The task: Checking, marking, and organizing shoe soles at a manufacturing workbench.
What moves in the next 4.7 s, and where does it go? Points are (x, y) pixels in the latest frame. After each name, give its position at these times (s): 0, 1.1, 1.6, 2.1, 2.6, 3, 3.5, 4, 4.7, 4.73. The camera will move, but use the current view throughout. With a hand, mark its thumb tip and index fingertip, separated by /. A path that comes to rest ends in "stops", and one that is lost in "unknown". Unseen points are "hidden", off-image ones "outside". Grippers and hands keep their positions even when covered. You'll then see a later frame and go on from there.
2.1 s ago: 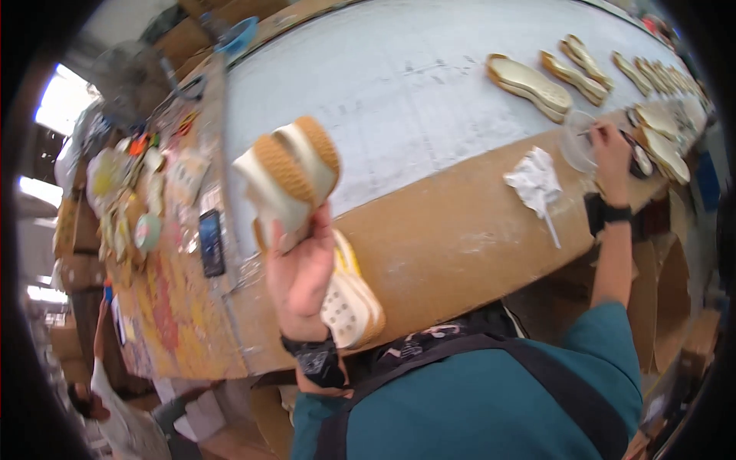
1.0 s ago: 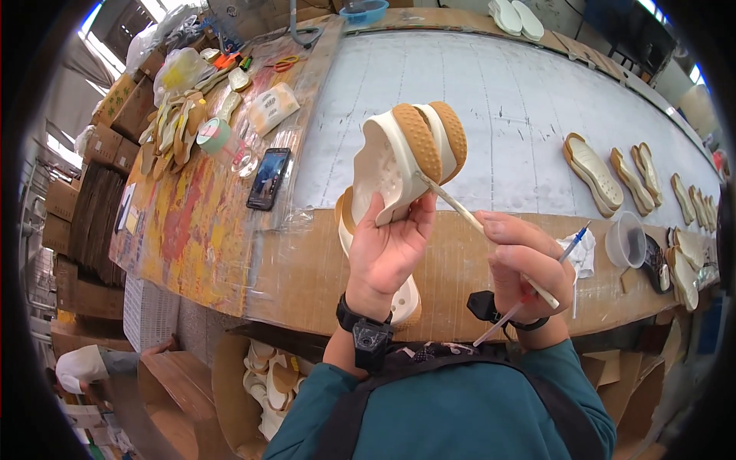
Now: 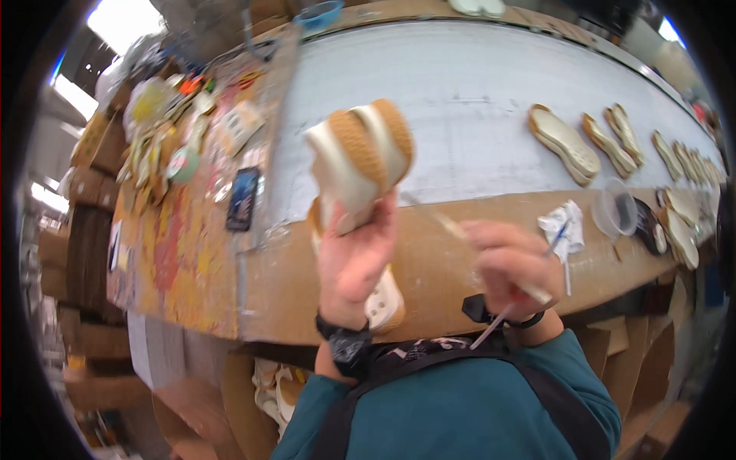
pair of cream and tan shoe soles: (359, 159) (343, 165) (343, 166) (344, 165) (344, 165) (351, 168) (332, 243) (317, 263) (307, 283) (304, 284)
stack of cream and tan shoe soles: (381, 297) (381, 297) (381, 297) (381, 297) (381, 297) (381, 297) (381, 297) (381, 297) (347, 277) (343, 277)
thin wooden brush: (474, 244) (441, 254) (394, 244) (399, 251) (398, 259) (484, 256) (542, 251) (543, 248) stops
blue-tipped marking pen refill: (521, 287) (504, 290) (464, 271) (462, 278) (453, 280) (499, 293) hidden hidden (383, 295) (381, 294)
left hand: (338, 198)/(360, 176) (323, 201)/(359, 181) (321, 201)/(355, 183) (323, 201)/(358, 180) (323, 202)/(360, 180) (323, 203)/(358, 182) (294, 251)/(319, 215) (289, 263)/(315, 240) (289, 271)/(303, 263) (287, 275)/(301, 266)
right hand: (483, 248)/(496, 238) (458, 260)/(470, 250) (413, 241)/(421, 232) (412, 248)/(419, 242) (408, 256)/(415, 249) (470, 241)/(475, 234) (555, 237)/(548, 228) (531, 235)/(527, 223) (361, 289)/(367, 246) (359, 288)/(366, 246)

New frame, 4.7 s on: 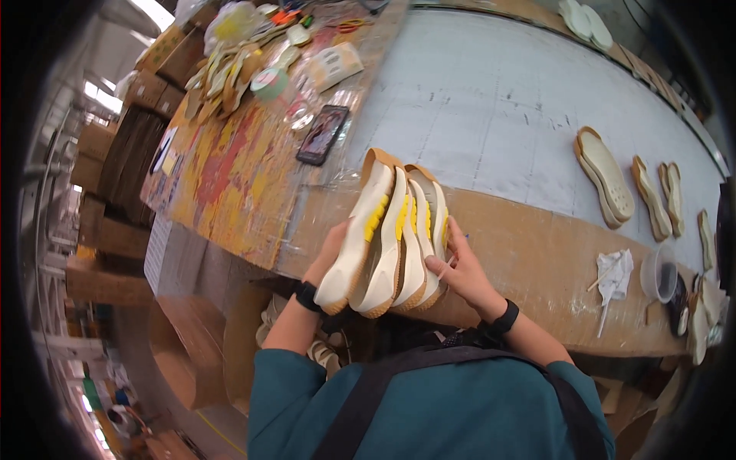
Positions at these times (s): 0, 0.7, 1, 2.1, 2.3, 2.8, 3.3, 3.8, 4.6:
pair of cream and tan shoe soles: (370, 233) (321, 302) (257, 383) hidden hidden hidden hidden hidden hidden
stack of cream and tan shoe soles: (422, 239) (325, 256) (265, 327) hidden hidden hidden hidden hidden hidden
blue-tipped marking pen refill: (445, 269) (359, 257) (292, 310) (479, 197) (482, 193) (484, 193) (486, 194) (484, 194) hidden
left hand: (357, 219)/(372, 215) (335, 304)/(341, 292) (348, 402)/(353, 391) (365, 217)/(366, 214) (405, 198)/(406, 198) (403, 196)/(403, 194) (400, 195)/(400, 196) (345, 149)/(322, 139) (380, 158)/(383, 151)
right hand: (429, 256)/(445, 219) (330, 269)/(323, 217) (273, 320)/(257, 290) (469, 176)/(463, 174) (470, 175)/(462, 173) (470, 174)/(462, 172) (472, 175)/(464, 173) (471, 175)/(463, 173) (441, 165)/(433, 168)

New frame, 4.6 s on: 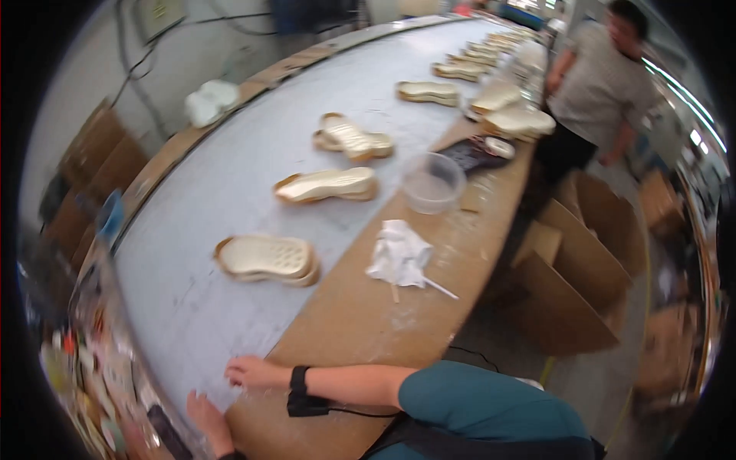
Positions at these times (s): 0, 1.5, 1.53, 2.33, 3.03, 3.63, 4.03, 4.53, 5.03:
blue-tipped marking pen refill: hidden hidden hidden hidden hidden hidden (295, 409) (319, 418) (325, 418)
pair of cream and tan shoe soles: (267, 260) (267, 260) (267, 260) (211, 314) (213, 388) (203, 401) (226, 423) (225, 434) (228, 432)
left hand: (207, 402)/(202, 396) (236, 390)/(234, 385) (236, 391)/(233, 385) (249, 387)/(229, 373) (288, 416)/(228, 381) (257, 435)/(225, 380) (239, 401)/(247, 372) (244, 414)/(246, 386) (249, 406)/(250, 384)
right hand: (226, 373)/(228, 377) (252, 279)/(250, 274) (262, 269)/(263, 262) (267, 312)/(260, 296) (290, 377)/(277, 366) (284, 385)/(271, 361) (294, 437)/(254, 377) (311, 442)/(272, 387) (304, 428)/(274, 397)

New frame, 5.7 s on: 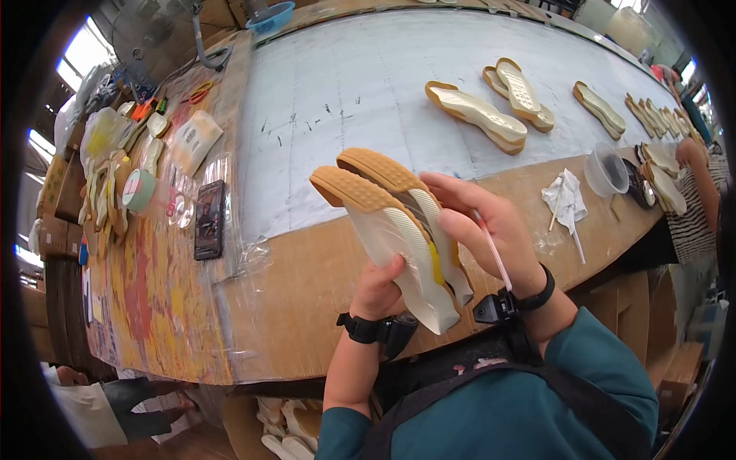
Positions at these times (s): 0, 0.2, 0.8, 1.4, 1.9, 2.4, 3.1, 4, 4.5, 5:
blue-tipped marking pen refill: (489, 242) (483, 240) (484, 224) (494, 233) (494, 235) (499, 225) (472, 232) (466, 238) (463, 241) (446, 250)
pair of cream and tan shoe soles: (397, 236) (403, 237) (418, 233) (430, 233) (430, 233) (435, 234) (422, 247) (429, 242) (429, 246) (406, 248)
left hand: (397, 261)/(410, 225) (406, 259)/(420, 228) (422, 252)/(429, 230) (434, 261)/(426, 235) (433, 262)/(421, 233) (437, 261)/(428, 232) (405, 265)/(408, 242) (408, 260)/(422, 242) unknown
right hand: (444, 217)/(427, 181) (435, 210)/(415, 181) (448, 199)/(437, 174) (463, 225)/(458, 196) (463, 221)/(459, 195) (471, 224)/(476, 204) (449, 216)/(442, 192) (461, 214)/(468, 195) (437, 219)/(446, 202) (434, 217)/(434, 194)

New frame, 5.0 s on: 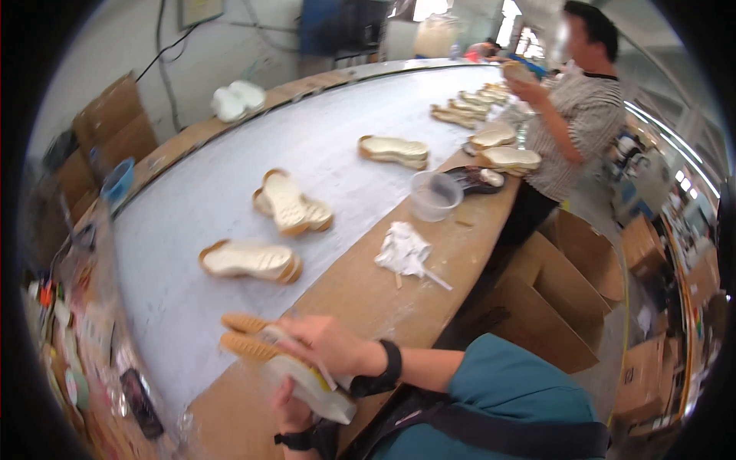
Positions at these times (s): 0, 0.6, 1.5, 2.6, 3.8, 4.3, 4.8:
blue-tipped marking pen refill: (313, 359) hidden hidden (375, 374) (349, 330) (360, 359) (362, 358)
pair of cream and tan shoe soles: (287, 368) (268, 358) (269, 332) stops
pair of cream and tan shoe soles: (251, 260) (248, 260) (236, 310) (252, 367) (296, 372) (262, 387) (278, 374)
left hand: (287, 375)/(291, 349) (276, 361)/(235, 354) (263, 364)/(224, 346) (237, 381)/(235, 338) (294, 382)/(287, 357) (256, 393)/(258, 361) (259, 383)/(270, 356)
right hand: (288, 339)/(280, 320) (286, 248)/(297, 238) (327, 308)/(300, 302) (353, 393)/(323, 344) (310, 345)/(306, 328) (336, 380)/(300, 350) (350, 392)/(302, 348)

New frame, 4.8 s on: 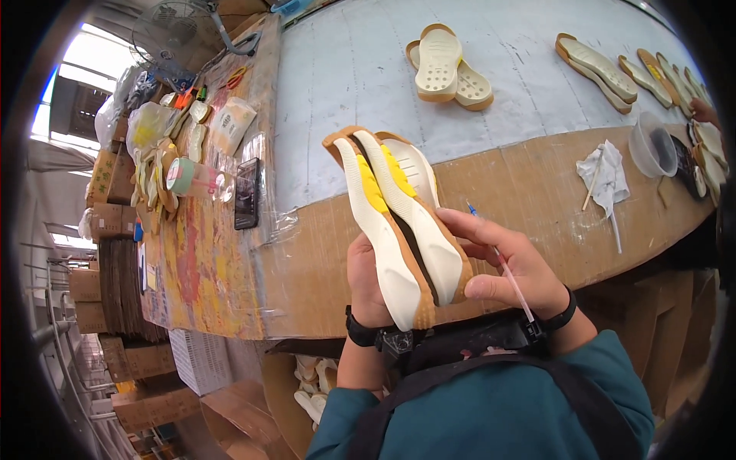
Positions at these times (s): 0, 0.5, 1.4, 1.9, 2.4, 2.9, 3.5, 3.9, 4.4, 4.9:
blue-tipped marking pen refill: (501, 262) (505, 261) hidden hidden hidden hidden (491, 173) (459, 240) (485, 254) (505, 308)
pair of cream and tan shoe soles: (397, 228) (395, 223) (400, 206) stops
pair of cream and tan shoe soles: (446, 69) (446, 69) (418, 64) (419, 81) (398, 89) (434, 93) (343, 162) (348, 173) (334, 190) (318, 216)
left hand: (371, 224)/(402, 200) (370, 216)/(391, 196) (361, 219)/(357, 203) (367, 228)/(357, 214) (367, 225)/(360, 213) (365, 224)/(345, 191) (336, 167)/(329, 138) (315, 180)/(338, 140) (295, 210)/(323, 158) (323, 245)/(351, 166)
right hand: (462, 292)/(443, 210) (464, 280)/(448, 212) (419, 89)/(429, 75) (443, 82)/(441, 74) (417, 90)/(416, 86) (490, 124)/(467, 107) (441, 157)/(418, 109) (397, 232)/(429, 94) (418, 283)/(428, 134) (461, 302)/(462, 245)

